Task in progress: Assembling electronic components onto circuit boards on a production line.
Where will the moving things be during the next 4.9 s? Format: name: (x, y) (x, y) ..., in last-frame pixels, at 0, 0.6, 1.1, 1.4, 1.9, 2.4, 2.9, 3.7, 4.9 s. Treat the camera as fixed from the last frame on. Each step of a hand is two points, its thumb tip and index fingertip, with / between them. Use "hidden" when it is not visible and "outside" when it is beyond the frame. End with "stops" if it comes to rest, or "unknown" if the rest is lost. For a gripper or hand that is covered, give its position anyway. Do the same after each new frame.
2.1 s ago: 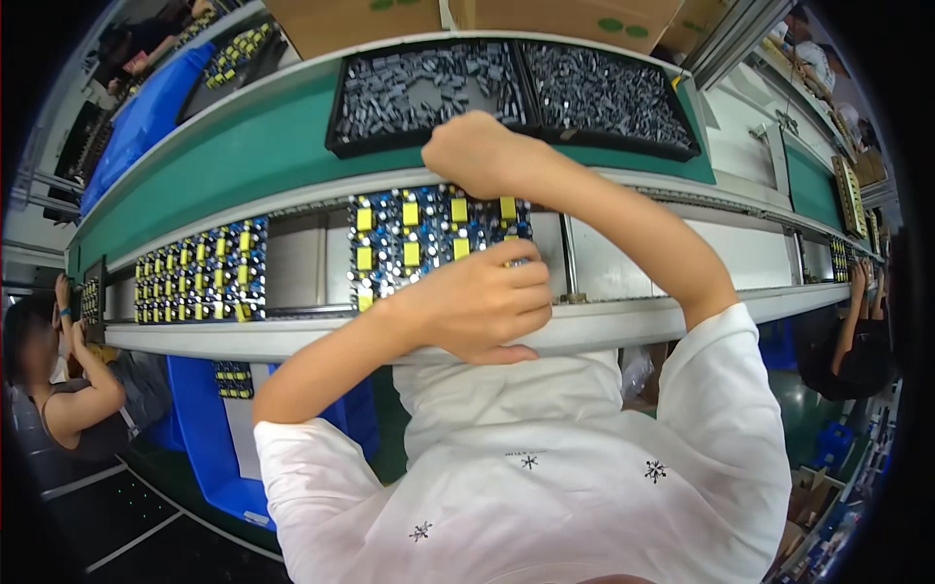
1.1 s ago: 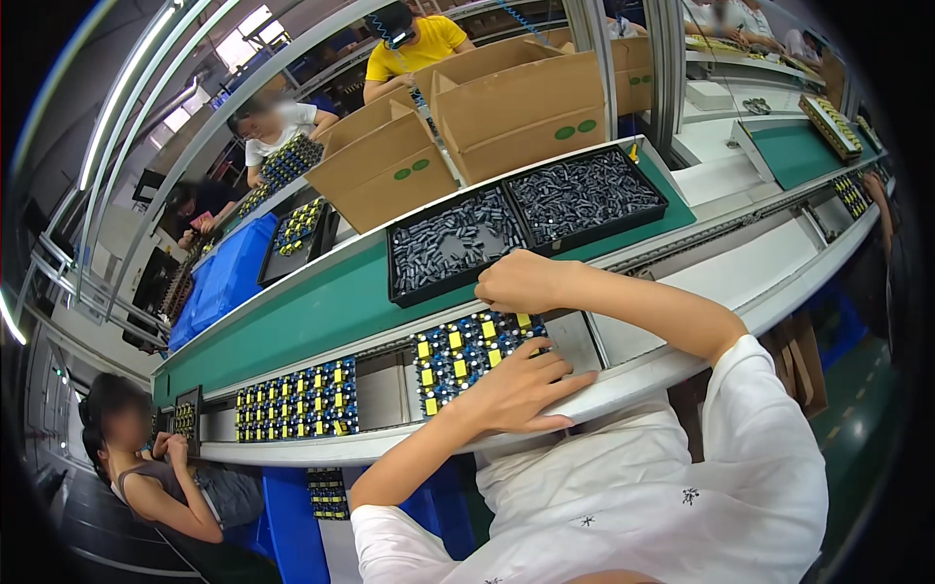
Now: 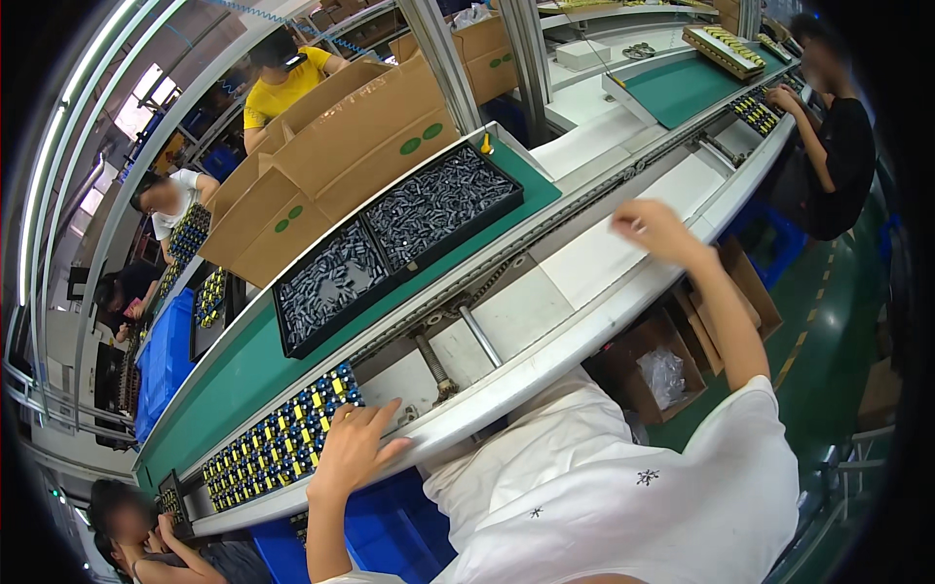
blue circuit board panel with yellow transformers: (755, 114) (755, 114) (757, 122) (763, 119) (731, 138) (692, 178) (628, 229) (531, 312) (547, 312)
left hand: (411, 440)/(397, 402) (428, 446)/(397, 413) (426, 438)/(391, 412) (429, 436)/(398, 407) (398, 387)/(373, 352) (429, 366)/(409, 332) (389, 417)/(369, 386) (364, 304)/(359, 272) (402, 221)/(396, 224)
right hand: (621, 227)/(620, 221) (756, 142)/(769, 138) (762, 127)/(775, 124) (760, 124)/(777, 127) (748, 150)/(757, 141) (715, 183)/(716, 161) (669, 244)/(665, 207) (570, 423)/(520, 384) (518, 123)/(518, 118)

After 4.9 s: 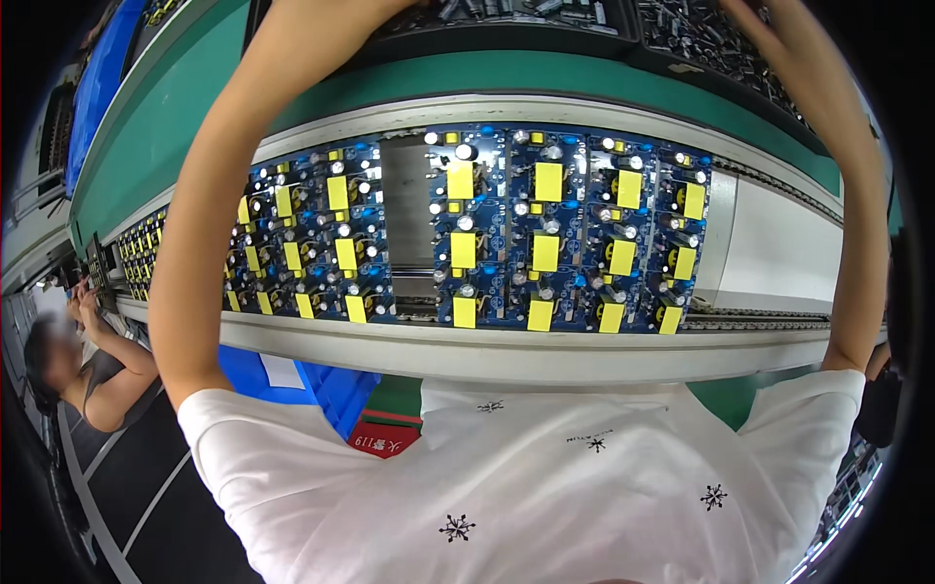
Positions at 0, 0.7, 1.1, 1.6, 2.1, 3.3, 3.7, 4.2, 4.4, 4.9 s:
black cylindrical capacitor: hidden hidden hidden (358, 183) (425, 174) (400, 174) (410, 170) (447, 144) (482, 148) (494, 147)
small black capacitor: hidden hidden hidden hidden (529, 108) (490, 144) (489, 137) hidden hidden hidden
left hand: outside (404, 251)/(422, 228) (305, 247)/(301, 222) (359, 192)/(354, 167) (410, 184)/(415, 159) (403, 191)/(402, 161) (408, 187)/(409, 158) (436, 159)/(435, 141) (467, 150)/(467, 135) (480, 150)/(483, 140)
right hand: outside (745, 148)/(739, 124) (713, 222)/(718, 224) (732, 187)/(731, 183) (536, 91)/(533, 109) (505, 131)/(493, 116) (507, 127)/(492, 111) (538, 99)/(534, 74) outside (730, 30)/(727, 23)

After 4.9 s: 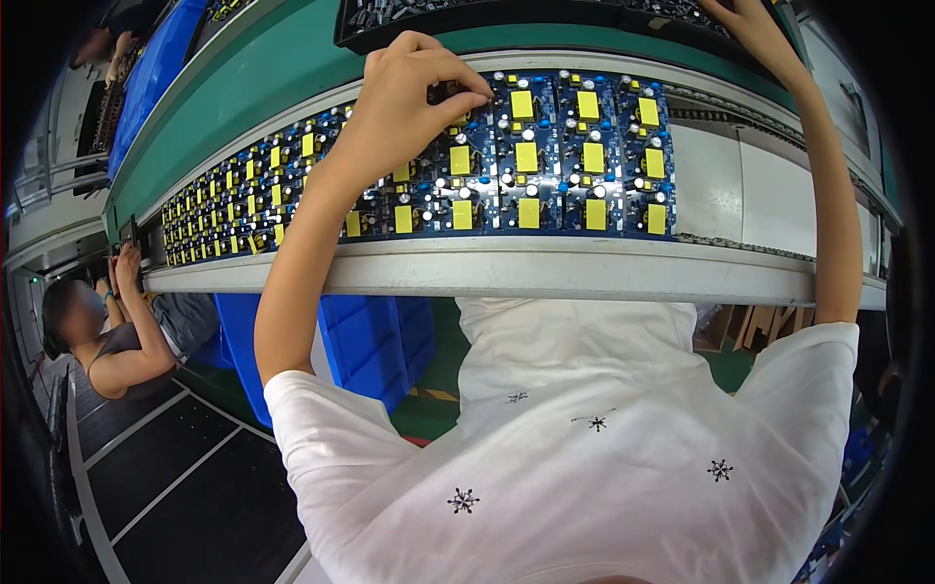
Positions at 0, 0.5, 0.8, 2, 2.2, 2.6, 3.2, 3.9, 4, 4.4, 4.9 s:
small black capacitor: hidden hidden hidden (484, 120) (478, 131) (471, 131) (469, 136) hidden hidden hidden hidden
black cylindrical capacitor: hidden hidden hidden hidden hidden (400, 61) (421, 150) (470, 129) (480, 137) (479, 147) (476, 148)
left hand: (477, 102)/(480, 94) (469, 103)/(474, 92) (469, 107)/(471, 94) outside outside (402, 69)/(398, 59) (420, 160)/(418, 138) (458, 134)/(455, 117) (466, 145)/(464, 127) (468, 154)/(468, 139) (464, 147)/(465, 138)
right hand: outside outside outside (493, 117)/(485, 107) (487, 126)/(484, 117) (483, 132)/(484, 118) (480, 136)/(490, 119) outside outside outside outside

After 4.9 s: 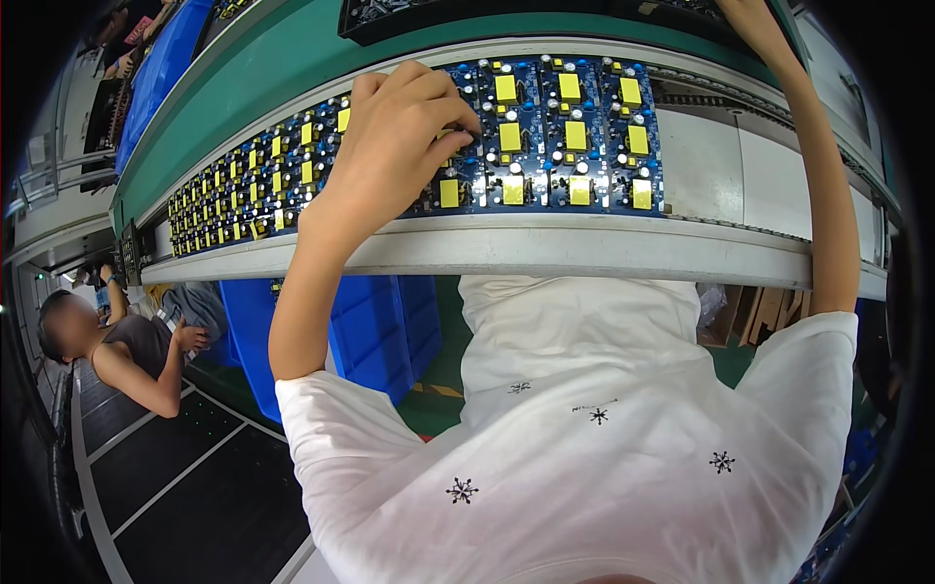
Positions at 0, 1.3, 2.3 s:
left hand: (464, 135)/(464, 127) outside outside
right hand: outside (486, 165)/(482, 154) (491, 168)/(487, 149)

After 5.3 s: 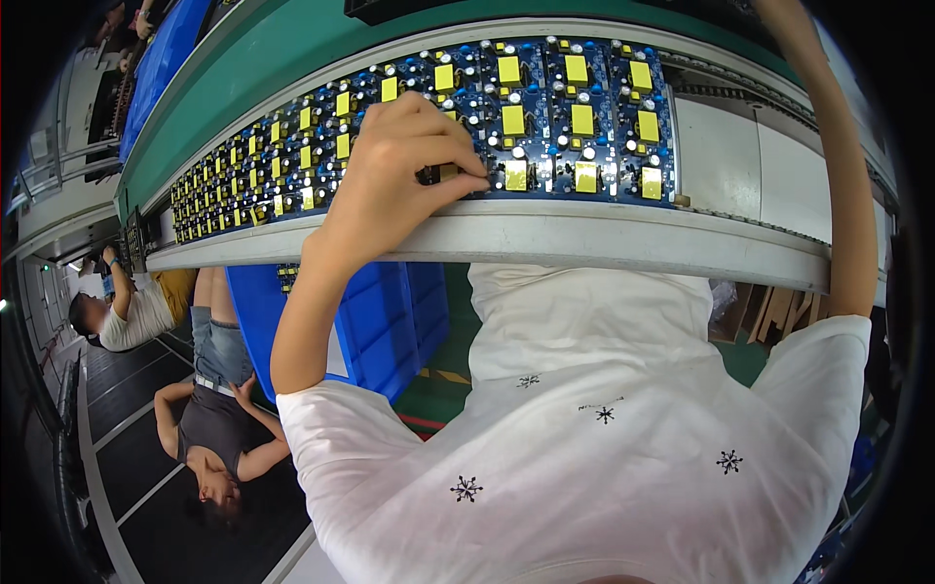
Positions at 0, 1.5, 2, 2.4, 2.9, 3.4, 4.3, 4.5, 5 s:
black cylindrical capacitor: hidden hidden outside (448, 20) (489, 41) (522, 73) (524, 70) hidden hidden
left hand: (473, 174)/(473, 162) outside outside (446, 28)/(448, 17) (478, 44)/(484, 32) (506, 66)/(511, 59) (512, 69)/(511, 58) (495, 25)/(492, 11) outside

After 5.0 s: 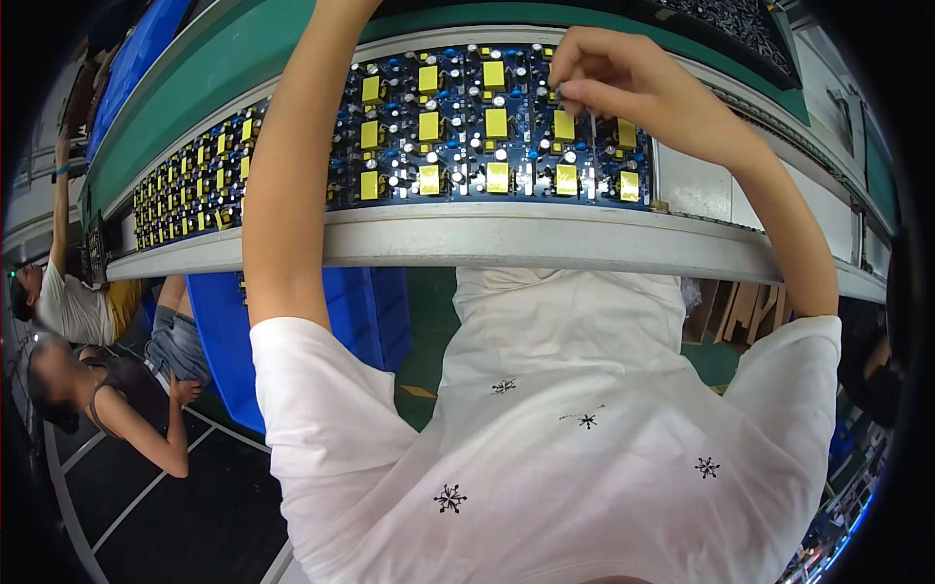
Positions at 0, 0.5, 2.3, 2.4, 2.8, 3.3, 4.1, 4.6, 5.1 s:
small black capacitor: (557, 92) (517, 99) hidden hidden hidden hidden hidden hidden hidden
small black capacitor: hidden hidden hidden hidden (582, 101) (527, 148) (517, 145) (518, 141) hidden
black cylindrical capacitor: hidden hidden hidden hidden hidden hidden hidden (469, 101) (498, 151)
left hand: outside outside (516, 105)/(500, 94) (510, 115)/(499, 103) outside outside (491, 34)/(507, 20) (461, 110)/(466, 93) (478, 144)/(493, 140)
right hand: (566, 85)/(566, 90) (527, 96)/(531, 90) unknown

